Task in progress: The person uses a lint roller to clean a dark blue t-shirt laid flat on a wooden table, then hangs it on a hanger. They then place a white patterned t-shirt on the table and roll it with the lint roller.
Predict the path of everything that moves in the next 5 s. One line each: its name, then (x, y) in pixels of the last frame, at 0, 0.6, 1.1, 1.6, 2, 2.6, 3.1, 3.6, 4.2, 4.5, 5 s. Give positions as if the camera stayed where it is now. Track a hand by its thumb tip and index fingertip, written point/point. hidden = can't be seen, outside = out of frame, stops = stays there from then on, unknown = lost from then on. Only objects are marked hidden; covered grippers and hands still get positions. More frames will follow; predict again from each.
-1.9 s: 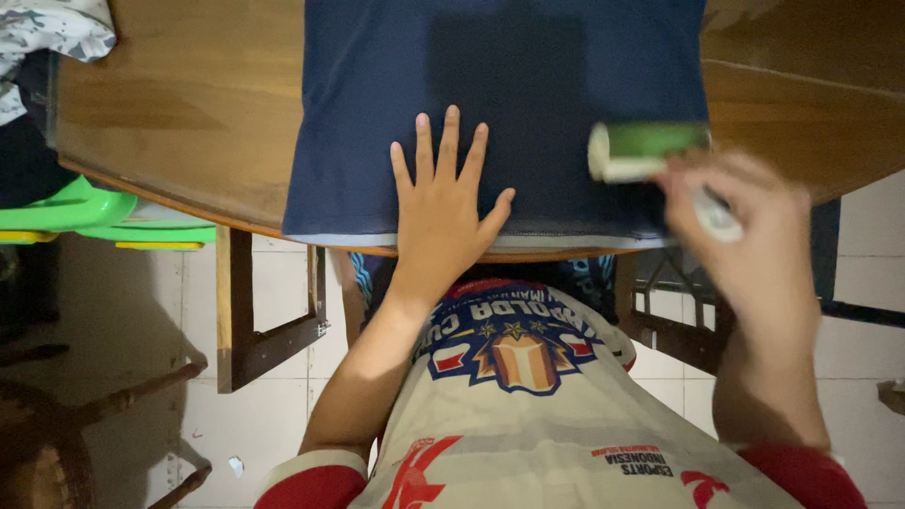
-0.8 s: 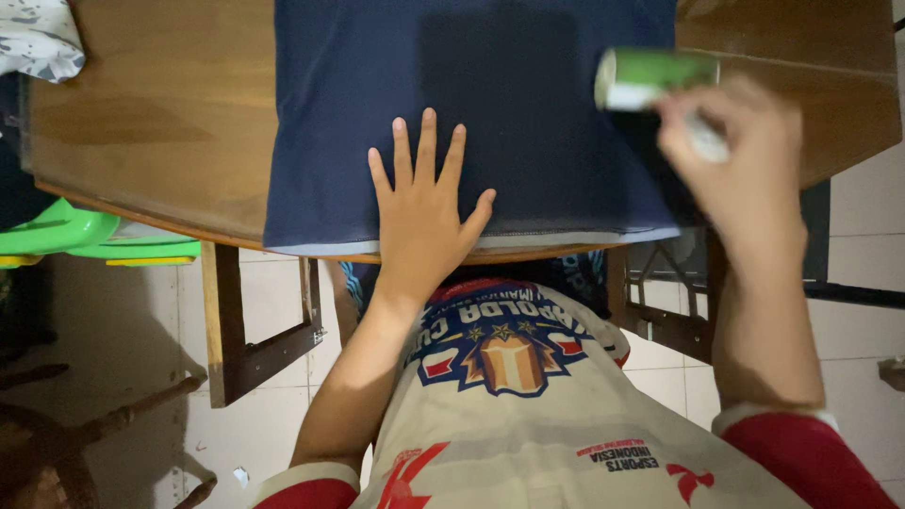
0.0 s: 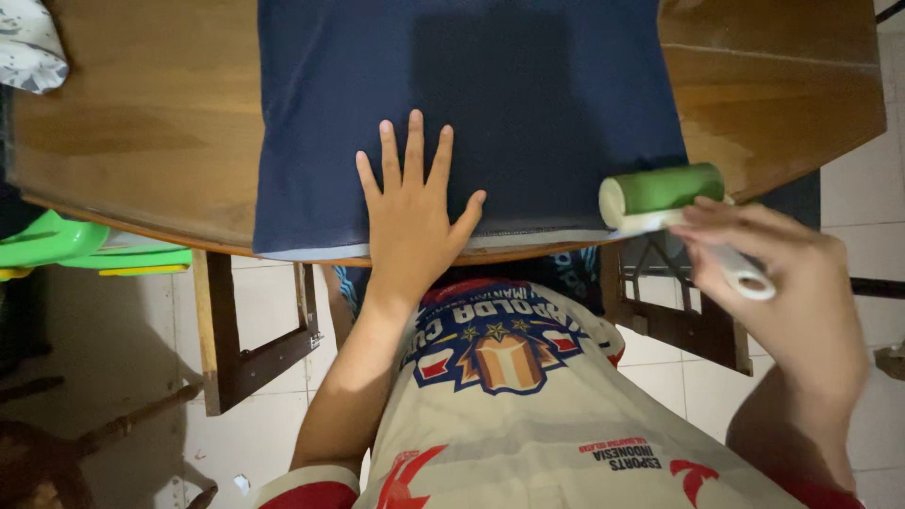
green and white lint roller: (672, 212) (626, 67) (630, 204) (619, 131) (622, 205) (557, 76) (577, 197) (519, 119) (517, 135) (503, 111) (569, 214)
left hand: (479, 195)/(446, 131) (480, 197)/(447, 133) (480, 196)/(446, 135) (480, 196)/(446, 134) (481, 196)/(448, 131) (479, 198)/(445, 133) (480, 195)/(446, 130) (479, 196)/(446, 130) (480, 199)/(447, 133) (480, 198)/(446, 134) (477, 196)/(464, 135)
right hand: (691, 256)/(683, 225) (625, 102)/(618, 82) (635, 243)/(624, 225) (622, 166)/(617, 138) (639, 247)/(630, 229) (550, 123)/(550, 96) (599, 257)/(590, 229) (529, 168)/(522, 145) (530, 176)/(528, 155) (512, 151)/(510, 131) (590, 236)/(582, 226)

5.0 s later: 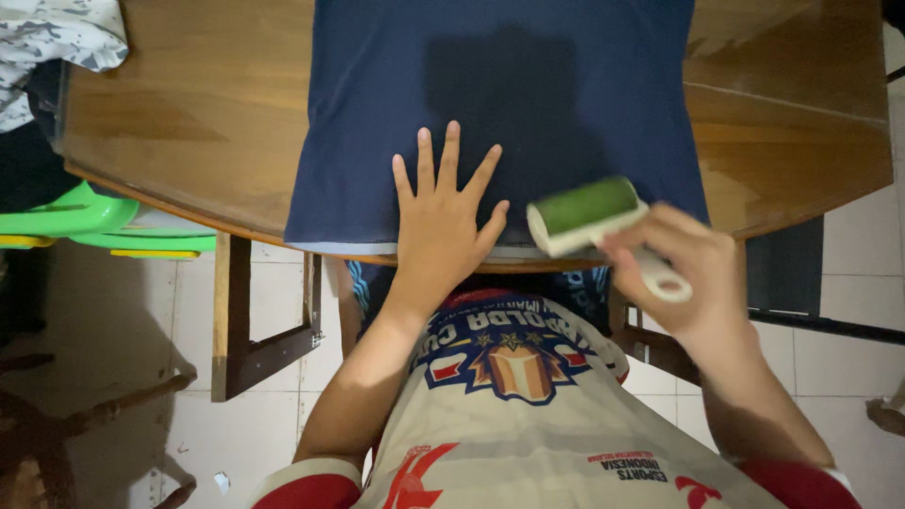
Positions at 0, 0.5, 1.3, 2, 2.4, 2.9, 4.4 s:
green and white lint roller: (594, 229) (577, 148) (600, 93) (663, 238) (631, 104) (696, 231) (556, 141)
left hand: (503, 206)/(495, 147) (503, 207)/(493, 148) (507, 208)/(498, 148) (508, 206)/(499, 145) (510, 209)/(501, 149) (511, 208)/(500, 147) (528, 220)/(537, 172)
right hand: (614, 253)/(607, 242) (592, 183)/(588, 161) (607, 125)/(605, 111) (689, 252)/(679, 268) (659, 127)/(651, 131) (750, 237)/(725, 247) (538, 188)/(564, 174)

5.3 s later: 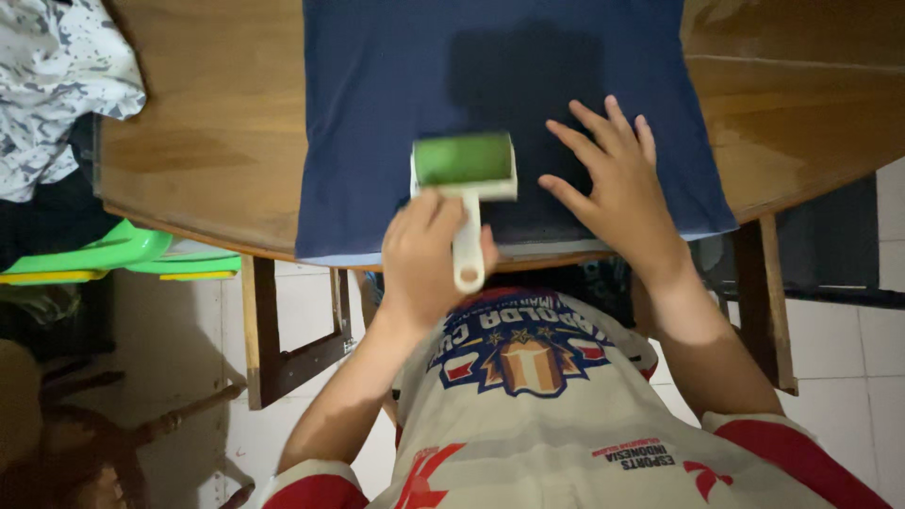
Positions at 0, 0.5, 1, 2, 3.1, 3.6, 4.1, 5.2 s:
green and white lint roller: (465, 185) (455, 143) (428, 131) (402, 57) outside (330, 246) (325, 54) (329, 82)
left hand: (484, 231)/(463, 217) (471, 187)/(456, 172) (443, 176)/(429, 155) (421, 85)/(401, 69) (373, 15)/(347, 2) (349, 289)/(324, 275) (339, 75)/(314, 67) (341, 115)/(314, 103)
right hand: (543, 184)/(551, 127) (533, 191)/(542, 133) (532, 190)/(537, 131) (531, 192)/(536, 130) (480, 201)/(484, 137) stops

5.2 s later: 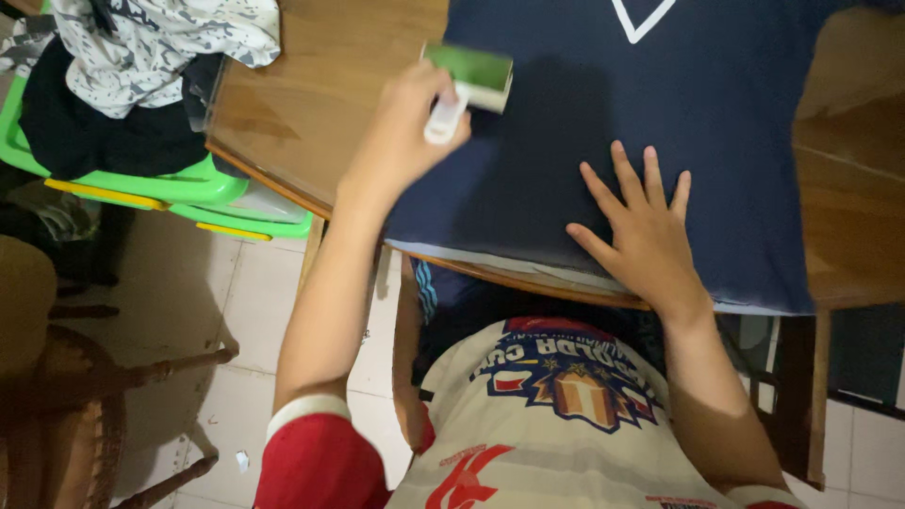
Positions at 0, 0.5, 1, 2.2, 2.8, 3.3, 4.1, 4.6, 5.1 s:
green and white lint roller: (462, 88) (445, 209) (482, 164) (517, 120) (482, 216) (488, 171) (354, 99) (349, 84) hidden
left hand: (464, 119)/(444, 104) (453, 252)/(441, 237) (491, 210)/(477, 192) (526, 157)/(509, 138) (489, 264)/(479, 242) (495, 216)/(483, 192) (357, 164)/(363, 129) (419, 109)/(429, 78) outside
right hand: (567, 228)/(583, 169) (565, 226)/(582, 167) (565, 224)/(581, 162) (565, 225)/(583, 162) (564, 224)/(581, 164) (566, 226)/(582, 163) (592, 261)/(584, 191) (762, 244)/(767, 166) outside

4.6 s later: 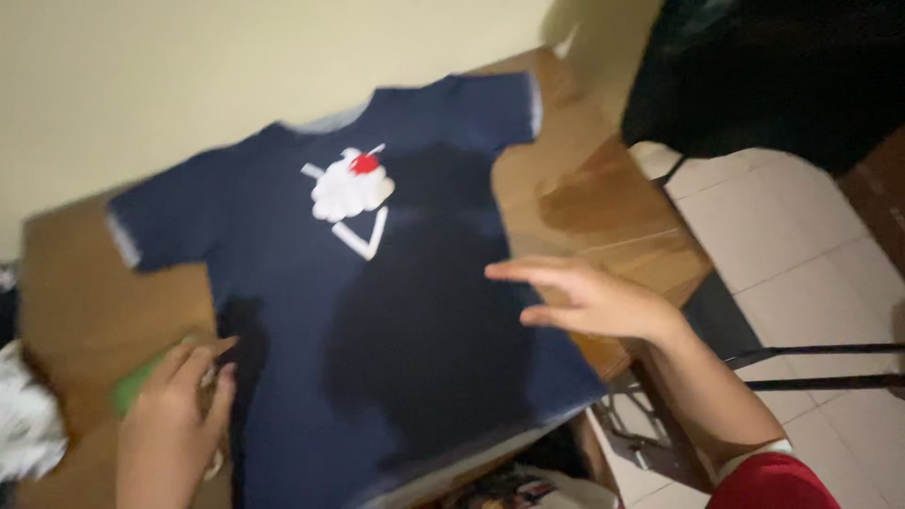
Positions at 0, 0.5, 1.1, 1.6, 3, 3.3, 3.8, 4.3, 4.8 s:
green and white lint roller: (153, 396) hidden hidden hidden hidden hidden hidden hidden (95, 458)
left hand: (231, 371)/(228, 344) (552, 150)/(554, 121) outside outside outside outside outside outside outside
right hand: (522, 323)/(490, 272) (829, 68)/(789, 37) outside outside outside outside outside outside outside

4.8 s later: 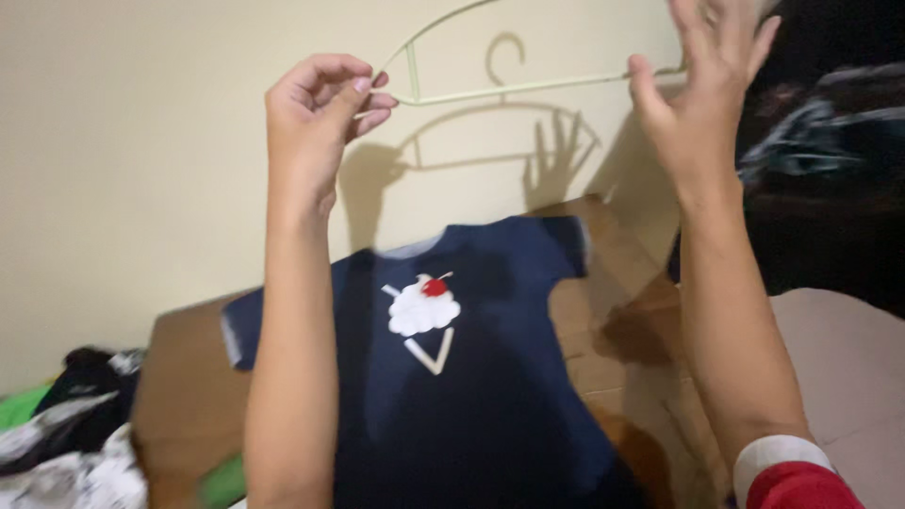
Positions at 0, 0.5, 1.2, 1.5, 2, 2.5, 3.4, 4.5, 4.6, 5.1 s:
dark blue t-shirt with ice cream print: (436, 385) (436, 385) (436, 385) (452, 397) (437, 403) (438, 404) (422, 404) (416, 409) (413, 409) (410, 404)
pale green plastic hanger: (537, 49) (478, 171) (519, 190) (515, 193) (516, 210) (511, 216) (483, 216) (450, 233) (438, 229) (398, 218)
left hand: (364, 77)/(367, 67) (331, 197)/(333, 189) (368, 248)/(362, 232) (369, 258)/(369, 242) (358, 252)/(361, 235) (375, 265)/(378, 247) (375, 262)/(390, 215) (397, 248)/(387, 246) (395, 243)/(384, 241) (372, 236)/(370, 216)
right hand: (640, 61)/outside (493, 153)/(531, 89) (523, 179)/(520, 161) (524, 188)/(518, 179) (522, 208)/(516, 194) (515, 211)/(511, 198) (486, 214)/(476, 200) (445, 225)/(432, 207) (439, 225)/(427, 205) (434, 201)/(452, 189)

